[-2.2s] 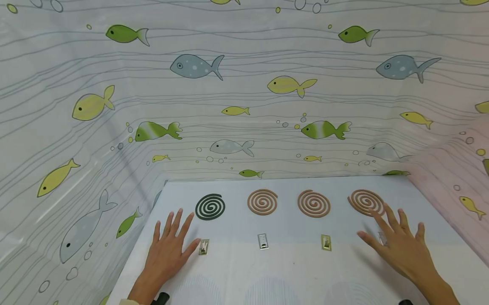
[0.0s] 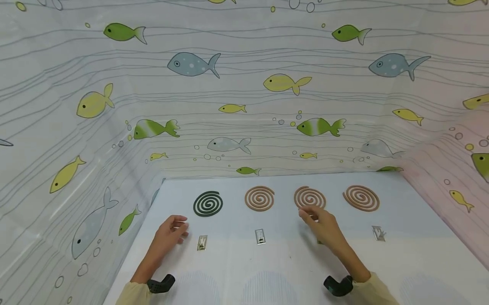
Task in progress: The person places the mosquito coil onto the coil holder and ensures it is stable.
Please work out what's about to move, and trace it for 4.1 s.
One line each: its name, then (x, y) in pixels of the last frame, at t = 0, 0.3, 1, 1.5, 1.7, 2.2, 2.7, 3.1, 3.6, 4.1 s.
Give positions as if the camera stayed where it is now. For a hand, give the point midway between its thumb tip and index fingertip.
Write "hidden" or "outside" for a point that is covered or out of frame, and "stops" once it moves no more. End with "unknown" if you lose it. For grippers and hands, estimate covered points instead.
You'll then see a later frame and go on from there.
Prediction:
left hand: (181, 223) (181, 222) (184, 217) (183, 214) (183, 213) (184, 209) (182, 208) (181, 206) (182, 205) (186, 206)
right hand: (296, 212) (284, 211) (261, 211) (242, 210) (236, 209) (223, 210) (217, 212) (214, 211) (216, 206) (218, 203)

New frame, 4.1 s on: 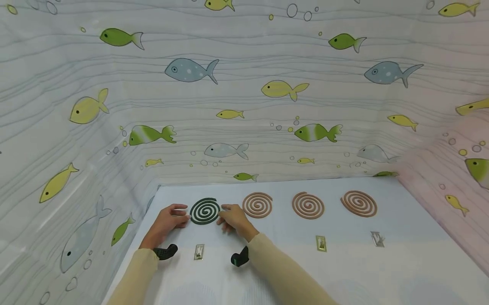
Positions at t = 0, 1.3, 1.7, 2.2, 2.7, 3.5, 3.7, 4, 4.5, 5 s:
dark green mosquito coil: (205, 211) (204, 216) (206, 212) (205, 209) (203, 212) (202, 215) (202, 217) (202, 220) (202, 226) (201, 234)
left hand: (183, 213) (190, 216) (193, 212) (190, 209) (188, 211) (188, 216) (187, 219) (187, 223) (186, 229) (185, 238)
right hand: (216, 210) (205, 210) (206, 209) (205, 206) (203, 211) (204, 213) (204, 215) (204, 219) (204, 224) (203, 233)

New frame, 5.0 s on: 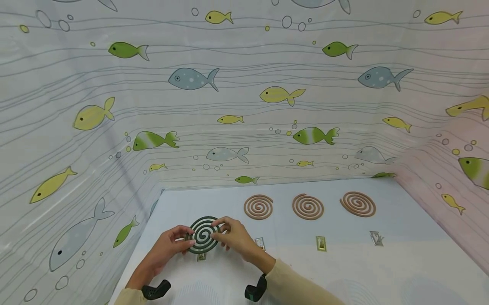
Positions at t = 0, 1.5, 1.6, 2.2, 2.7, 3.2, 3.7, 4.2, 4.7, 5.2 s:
dark green mosquito coil: (204, 235) (204, 247) (204, 247) (202, 247) (201, 250) stops
left hand: (188, 239) (189, 250) (189, 250) (188, 250) (188, 253) stops
right hand: (206, 233) (206, 247) (206, 247) (204, 247) (203, 250) (203, 250) (201, 250) stops

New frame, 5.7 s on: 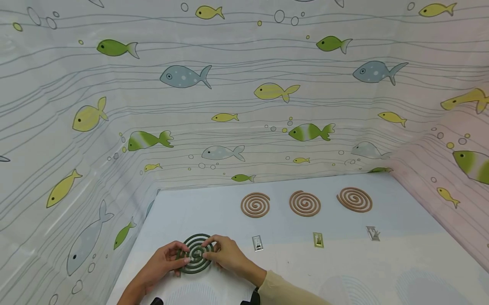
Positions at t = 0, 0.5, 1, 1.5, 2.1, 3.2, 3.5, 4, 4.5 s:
right hand: (196, 253) (195, 254) (189, 260) (190, 260) (188, 254) (190, 256) (192, 255) (193, 254) (198, 253)

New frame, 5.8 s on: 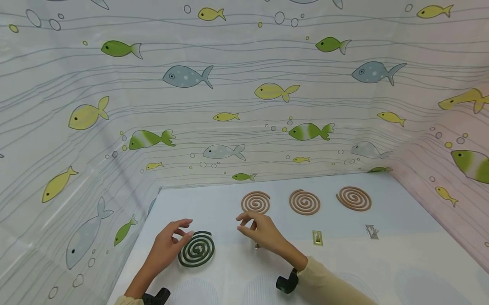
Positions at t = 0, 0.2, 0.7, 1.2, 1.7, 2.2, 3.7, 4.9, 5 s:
left hand: (187, 229) (192, 225) (206, 217) (220, 216) (227, 212) (232, 207) (236, 202) (240, 205) (240, 205)
right hand: (232, 226) (238, 222) (248, 219) (252, 215) (255, 213) (258, 209) (264, 201) stops

